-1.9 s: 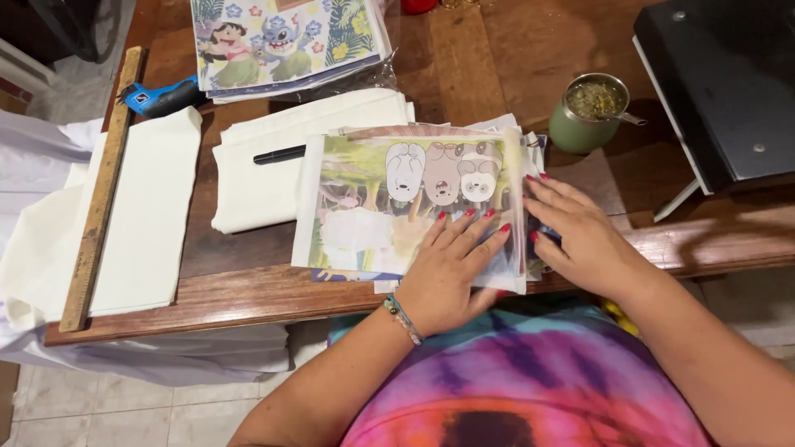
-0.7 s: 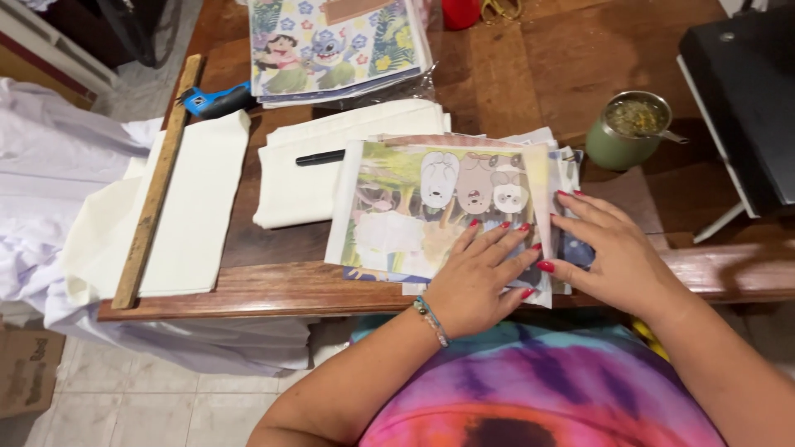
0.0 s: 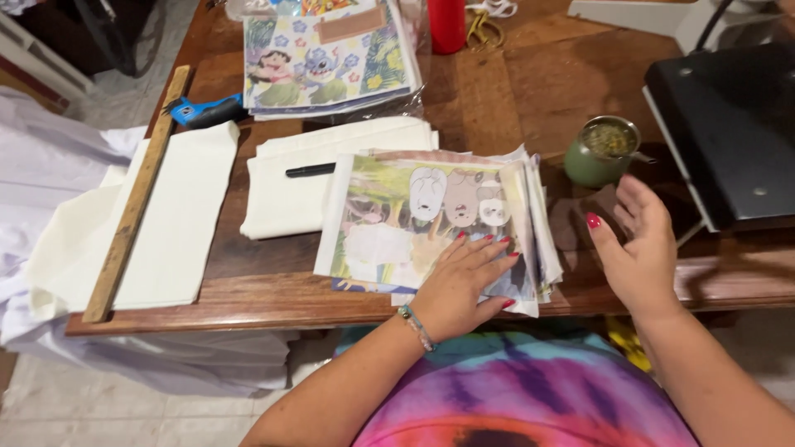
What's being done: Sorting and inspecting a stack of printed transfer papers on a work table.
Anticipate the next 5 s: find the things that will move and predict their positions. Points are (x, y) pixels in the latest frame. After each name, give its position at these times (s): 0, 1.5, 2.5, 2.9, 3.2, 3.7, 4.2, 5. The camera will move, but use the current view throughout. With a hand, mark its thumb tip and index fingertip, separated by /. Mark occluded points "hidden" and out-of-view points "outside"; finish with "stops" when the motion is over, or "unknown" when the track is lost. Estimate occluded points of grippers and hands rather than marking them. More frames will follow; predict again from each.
green mate cup with metal straw: (602, 151) (496, 151) (498, 233) (497, 235) (494, 229) (493, 226) (488, 204) (577, 93)
left hand: (504, 301)/(515, 259) (300, 106)/(306, 103) (327, 143)/(334, 142) (329, 143)/(334, 142) (329, 142)/(335, 144) (329, 143)/(335, 142) (331, 145)/(338, 143) (314, 134)/(319, 138)
right hand: (597, 220)/(627, 181) (477, 187)/(505, 125) (496, 272)/(500, 205) (500, 271)/(500, 213) (506, 256)/(497, 206) (509, 242)/(495, 203) (500, 247)/(494, 181) (550, 116)/(603, 75)

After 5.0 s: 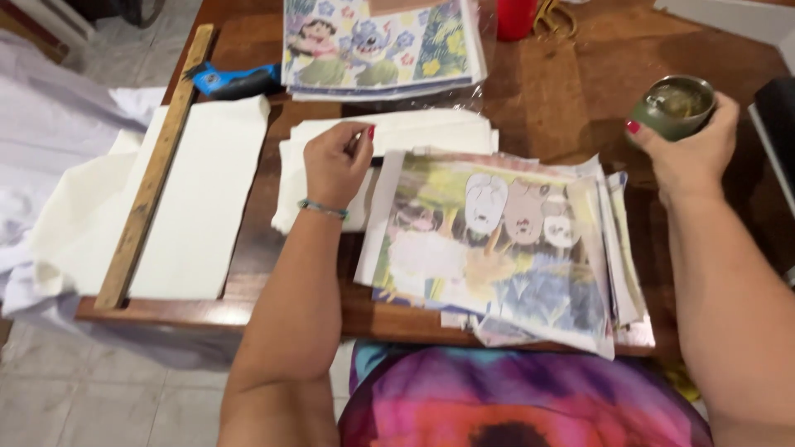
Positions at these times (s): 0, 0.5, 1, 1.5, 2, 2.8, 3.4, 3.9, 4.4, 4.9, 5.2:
green forest print with three bears: (489, 245) (489, 245) (492, 254) (495, 252) (500, 249) (501, 247) (502, 250) (313, 239) (291, 253) stops
left hand: (367, 131)/(371, 135) (370, 248)/(346, 226) (374, 251)/(364, 256) (380, 256)/(361, 241) (381, 256)/(362, 240) (389, 263)/(379, 241) (392, 265)/(398, 249) (209, 259)/(215, 243) (302, 270)/(286, 239) (432, 231)/(397, 226) (424, 222)/(400, 240)
right hand: (632, 133)/(707, 94) (662, 180)/(710, 140) (621, 273)/(638, 224) (574, 322)/(614, 224) (627, 288)/(633, 235) (630, 287)/(621, 246) (642, 284)/(621, 249) (634, 283)/(621, 247) (637, 275)/(635, 242) (648, 273)/(647, 234) (638, 271)/(647, 237)

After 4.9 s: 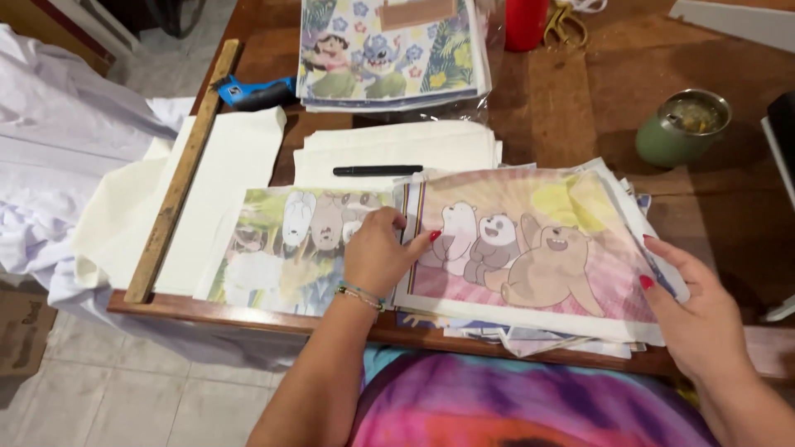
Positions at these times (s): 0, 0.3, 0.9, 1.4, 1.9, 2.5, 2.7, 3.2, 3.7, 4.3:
pink sunburst print with three bears: (524, 252) (521, 251) (357, 250) (291, 252) (339, 229) stops
Paw Patrol print: hidden hidden (509, 266) (509, 266) (509, 266) (520, 258) (447, 239) (294, 245) (283, 267) (283, 267)
dark blue Little Prince print: hidden hidden hidden hidden hidden hidden (511, 262) (511, 262) (511, 262) (535, 270)
left hand: (432, 233)/(400, 228) (425, 225)/(402, 241) (265, 213)/(263, 199) (231, 236)/(222, 232) (361, 208)/(347, 186) (450, 189)/(451, 179) (368, 156)/(368, 142) (203, 207)/(201, 208) (248, 196)/(202, 164) (467, 235)/(432, 205)
right hand: (646, 280)/(646, 242) (634, 277)/(645, 244) (637, 281)/(643, 246) (635, 279)/(640, 247) (644, 288)/(642, 252) (643, 292)/(642, 254) (636, 287)/(642, 254) (636, 283)/(643, 252) (653, 288)/(663, 255) (671, 295)/(677, 262)

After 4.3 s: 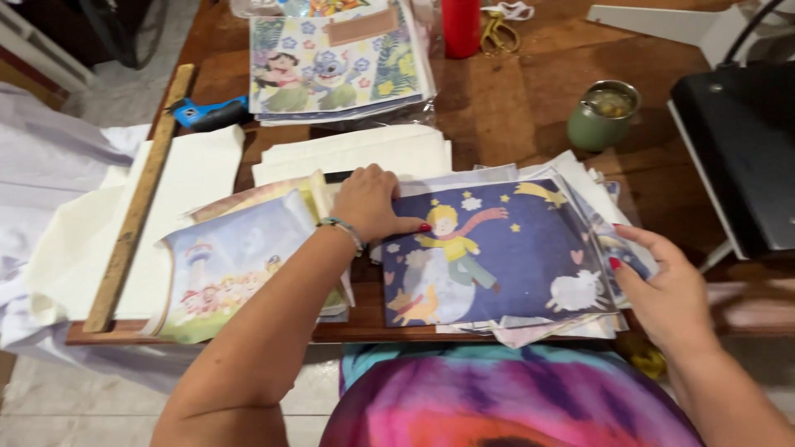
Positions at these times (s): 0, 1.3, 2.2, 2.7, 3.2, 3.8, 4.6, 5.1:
dark blue Little Prince print: (491, 252) (484, 246) (478, 274) (486, 267) (210, 198) (258, 249) stops
bunch of prints topped by Free Fire design: hidden hidden (559, 212) (559, 212) (532, 248) (527, 253) (516, 254) (512, 259)
left hand: (427, 227)/(393, 202) (403, 173)/(405, 164) (397, 363)/(372, 367) (417, 333)/(405, 335) (110, 286)/(84, 257) (180, 287)/(173, 261) (462, 247)/(422, 215) (446, 242)/(426, 212)
right hand: (616, 263)/(618, 232) (609, 269)/(605, 244) (611, 266)/(606, 242) (609, 263)/(606, 243) (613, 263)/(607, 240) (606, 266)/(604, 244) (607, 268)/(607, 246) (605, 275)/(608, 263)

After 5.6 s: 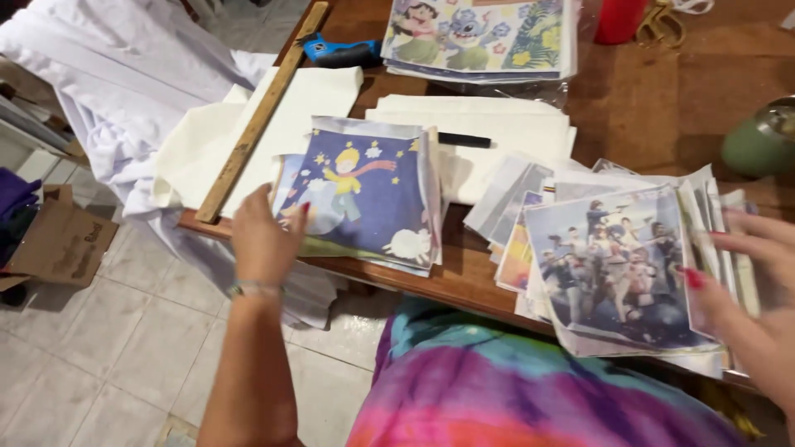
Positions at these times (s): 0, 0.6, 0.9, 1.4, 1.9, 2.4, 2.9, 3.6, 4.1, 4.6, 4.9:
pink sunburst print with three bears: (434, 180) (453, 179) (439, 148) hidden hidden hidden hidden hidden hidden hidden hidden
Paw Patrol print: (323, 246) (313, 239) (314, 242) (375, 58) (458, 52) stops
dark blue Little Prince print: (360, 191) (364, 187) (355, 182) outside (473, 4) (504, 31) stops
bunch of prints topped by Free Fire design: (611, 271) (611, 271) (611, 271) (611, 271) (611, 271) (611, 271) (611, 271) (622, 245) (680, 221) (614, 231) (614, 232)
left hand: (308, 211)/(278, 193) (277, 214)/(263, 213) (275, 220)/(272, 217) (308, 232)/(311, 226) (314, 229)/(318, 227) (503, 301)/(505, 295) (559, 343)/(557, 333) (572, 340)/(576, 328) (575, 319)/(582, 301) (572, 307)/(572, 299) (561, 309)/(579, 302)
right hand: (656, 273)/(657, 231) (417, 223)/(435, 218) (419, 222)/(428, 197) outside (541, 45)/(551, 23) (579, 330)/(564, 279) (589, 321)/(584, 278) (637, 309)/(621, 260) (685, 287)/(681, 250) (592, 312)/(593, 267) (590, 333)/(585, 274)

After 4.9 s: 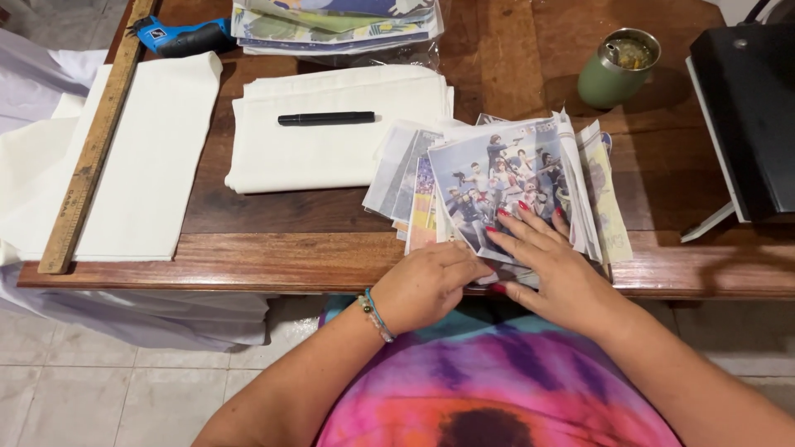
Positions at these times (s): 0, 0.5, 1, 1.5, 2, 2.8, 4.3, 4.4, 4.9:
bunch of prints topped by Free Fire design: (503, 192) (508, 188) (514, 181) (551, 166) (572, 164) (526, 180) (637, 150) (647, 148) (445, 229)
left hand: (472, 278)/(487, 268) (482, 262)/(485, 256) (472, 245)/(479, 238) (471, 276)/(483, 243) (460, 261)/(487, 239) (492, 246)/(504, 232) (428, 256)/(456, 233) (428, 255)/(455, 235) (402, 216)/(424, 204)
right hand: (504, 291)/(489, 237) (501, 272)/(489, 233) (524, 240)/(502, 225) (585, 209)/(556, 209) (614, 218)/(584, 207) (518, 239)/(513, 214) (650, 223)/(653, 196) (662, 223)/(659, 195) (466, 302)/(437, 274)

